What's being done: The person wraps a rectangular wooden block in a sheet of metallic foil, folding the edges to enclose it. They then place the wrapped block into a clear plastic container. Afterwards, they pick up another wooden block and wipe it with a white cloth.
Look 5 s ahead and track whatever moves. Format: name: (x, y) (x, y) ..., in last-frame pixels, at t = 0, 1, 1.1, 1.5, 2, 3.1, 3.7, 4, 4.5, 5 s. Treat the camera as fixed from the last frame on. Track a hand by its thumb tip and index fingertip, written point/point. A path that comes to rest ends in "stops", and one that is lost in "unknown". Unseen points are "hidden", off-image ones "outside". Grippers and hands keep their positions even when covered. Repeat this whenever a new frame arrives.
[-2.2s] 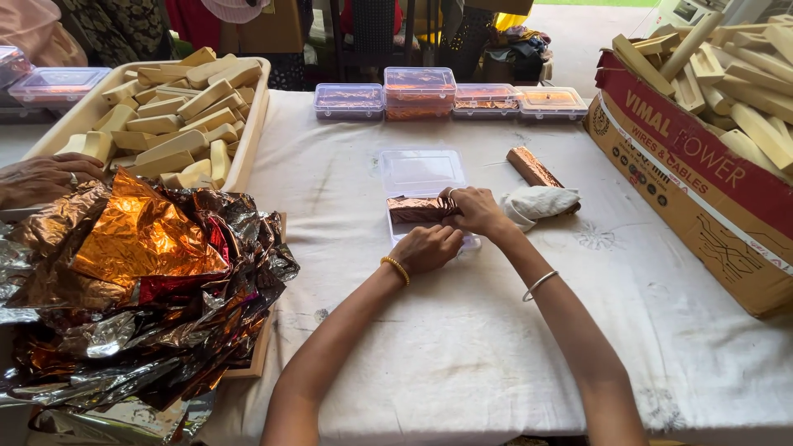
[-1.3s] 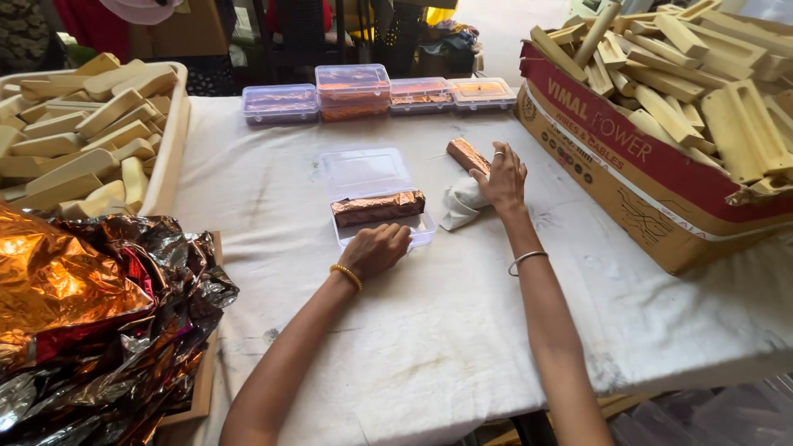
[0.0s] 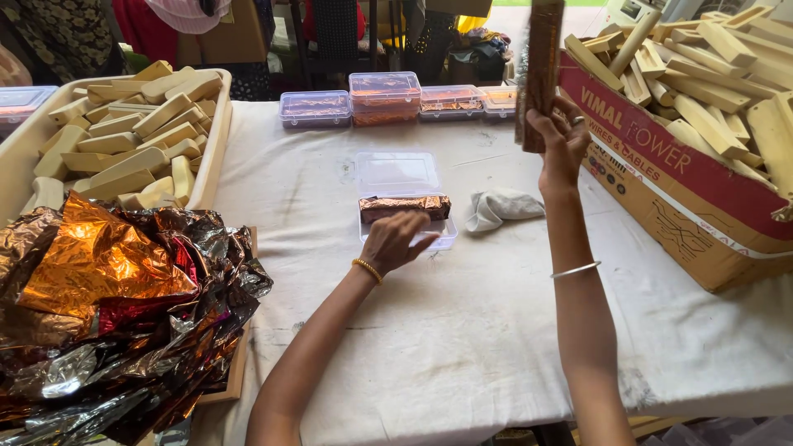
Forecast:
copper foil-wrapped block: (540, 72) (406, 173) (406, 176) (404, 180) (408, 197) (408, 224) (409, 228) stops
left hand: (435, 236)/(423, 228) (370, 167)/(372, 172) (373, 173)/(373, 173) (374, 178)/(369, 161) (374, 195)/(366, 186) (385, 214)/(381, 196) (379, 231)/(386, 221) (378, 233)/(386, 223) (373, 229)/(377, 219) (370, 224)/(362, 202)
right hand: (530, 115)/(546, 99) (432, 196)/(430, 164) (435, 199)/(430, 166) (429, 212)/(428, 181) (435, 213)/(429, 199) (427, 215)/(430, 207) (423, 224)/(429, 212) (425, 236)/(423, 227) (446, 225)/(439, 186) (439, 199)/(444, 185)

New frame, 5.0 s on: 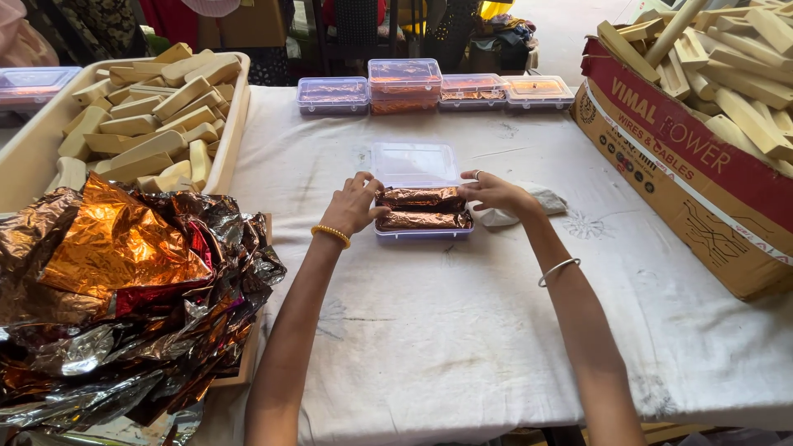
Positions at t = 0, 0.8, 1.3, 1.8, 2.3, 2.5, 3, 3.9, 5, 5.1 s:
clear plastic container with hinged lid: (419, 193) (420, 212) (422, 211) (420, 212) (420, 212) (422, 212) (415, 215) (409, 165) (463, 60) (464, 58)
left hand: (388, 214)/(381, 191) (375, 203)/(371, 186) (376, 205)/(366, 188) (366, 197)/(370, 195) (392, 215)/(371, 197) (393, 214)/(373, 198) (392, 214)/(371, 223) (399, 182)/(381, 174) (413, 188)/(415, 196) (414, 188)/(415, 196)
right hand: (458, 190)/(463, 177) (462, 194)/(454, 184) (468, 198)/(466, 186) (476, 222)/(460, 192) (478, 245)/(458, 198) (452, 227)/(462, 202) (458, 251)/(443, 194) (428, 214)/(419, 171) (486, 94)/(480, 81) (482, 97)/(478, 87)

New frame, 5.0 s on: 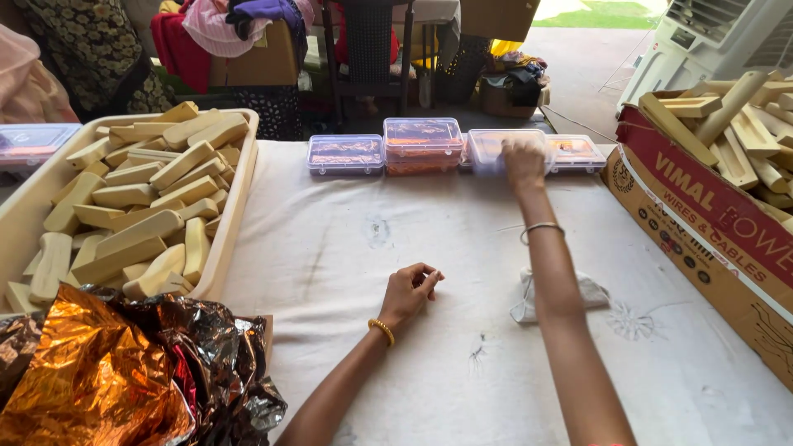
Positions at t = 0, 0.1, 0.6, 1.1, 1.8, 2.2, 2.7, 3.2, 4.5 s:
grooved wooden block: hidden hidden hidden hidden outside outside outside outside (455, 324)
grooved wooden block: hidden hidden hidden hidden hidden hidden hidden outside (486, 252)
left hand: (438, 273)/(440, 281) (439, 274)/(440, 281) (440, 278)/(441, 286) (441, 281)/(442, 288) (419, 288)/(417, 290) (413, 298)/(403, 293) (459, 336)/(453, 324) (471, 337)/(466, 324) (441, 353)/(435, 308)
right hand: (516, 157)/(509, 143) (511, 161)/(506, 149) (499, 157)/(502, 139) (472, 179)/(485, 135) (707, 91)/(764, 42) outside outside outside (486, 265)/(507, 224)

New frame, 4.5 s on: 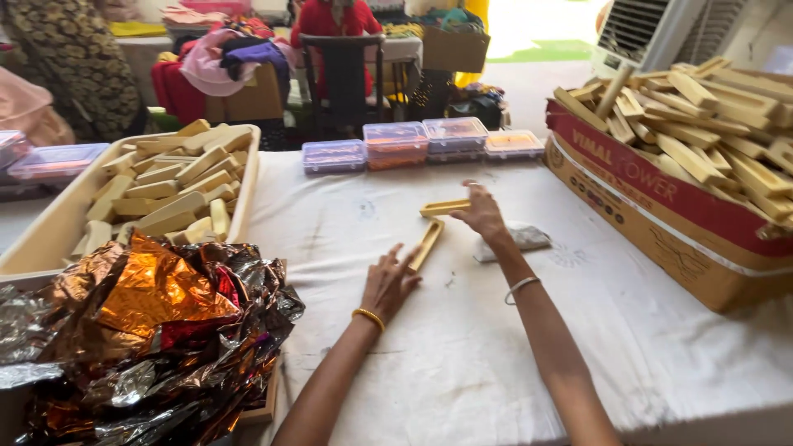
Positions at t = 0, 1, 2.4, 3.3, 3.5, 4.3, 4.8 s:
white cloth: (515, 243) (376, 250) (388, 258) (410, 238) (420, 228) (397, 243) (415, 229)
grooved wooden block: (425, 245) (415, 244) (413, 245) (400, 250) stops
left hand: (417, 277)/(410, 242) (378, 265)/(374, 257) (379, 268)/(375, 245) (390, 268)/(376, 254) (390, 261)/(377, 246) (384, 267)/(381, 246) (385, 271)/(382, 247)
right hand: (449, 216)/(463, 184) (388, 252)/(384, 243) (384, 266)/(387, 260) (407, 250)/(404, 246) (409, 239)/(419, 233) (391, 253)/(395, 239) (410, 238)/(419, 236)

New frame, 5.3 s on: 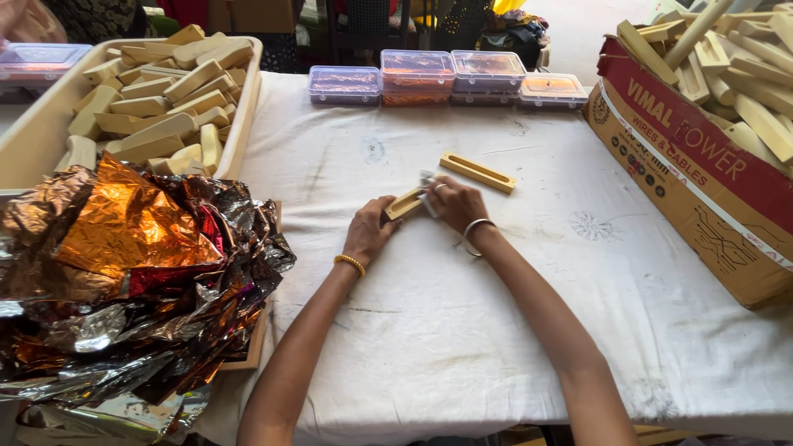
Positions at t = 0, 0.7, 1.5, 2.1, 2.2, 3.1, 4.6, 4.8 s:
white cloth: (430, 192) (435, 187) (436, 202) (445, 195) (434, 203) (411, 191) (437, 198) (401, 211)
grooved wooden block: (413, 201) (417, 201) (418, 205) (422, 204) (414, 208) (393, 209) (412, 203) (432, 210)
left hand: (400, 221)/(395, 199) (400, 224)/(395, 199) (402, 225)/(400, 202) (414, 223)/(400, 200) (414, 225)/(395, 193) (403, 215)/(386, 179) (402, 215)/(383, 183) (403, 218)/(393, 182)
right hand: (428, 190)/(434, 190) (435, 187)/(440, 188) (429, 190)/(438, 196) (439, 189)/(444, 192) (422, 194)/(431, 201) (415, 181)/(408, 168) (439, 202)/(433, 188) (406, 208)/(399, 193)

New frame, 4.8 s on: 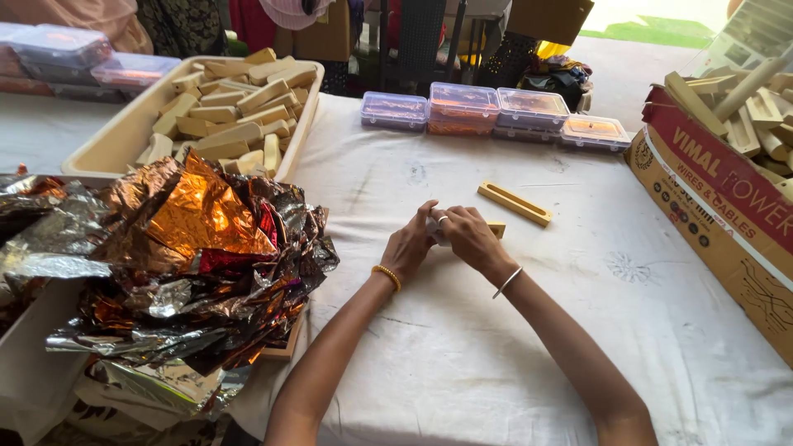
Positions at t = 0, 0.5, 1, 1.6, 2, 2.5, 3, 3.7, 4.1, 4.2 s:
white cloth: (437, 228) (478, 220) (457, 222) (455, 224) (473, 224) (477, 226) (440, 248) (441, 252) (460, 238) (454, 240)
grooved wooden block: (468, 230) (452, 219) (442, 224) (448, 226) (451, 223) (448, 219) (450, 221) (451, 226) (446, 230) (442, 231)
left hand: (440, 235)/(434, 200) (433, 227)/(424, 207) (442, 234)/(427, 203) (457, 242)/(446, 216) (442, 230)/(437, 212) (418, 225)/(427, 209) (426, 231)/(420, 192) (423, 238)/(422, 192) (420, 233)/(442, 198) (418, 234)/(439, 197)
right hand: (443, 226)/(437, 211) (478, 222)/(469, 209) (459, 224)/(446, 206) (455, 221)/(453, 221) (476, 230)/(470, 213) (477, 224)/(473, 211) (432, 240)/(423, 218) (435, 228)/(426, 223) (462, 216)/(464, 212) (454, 219)/(453, 215)

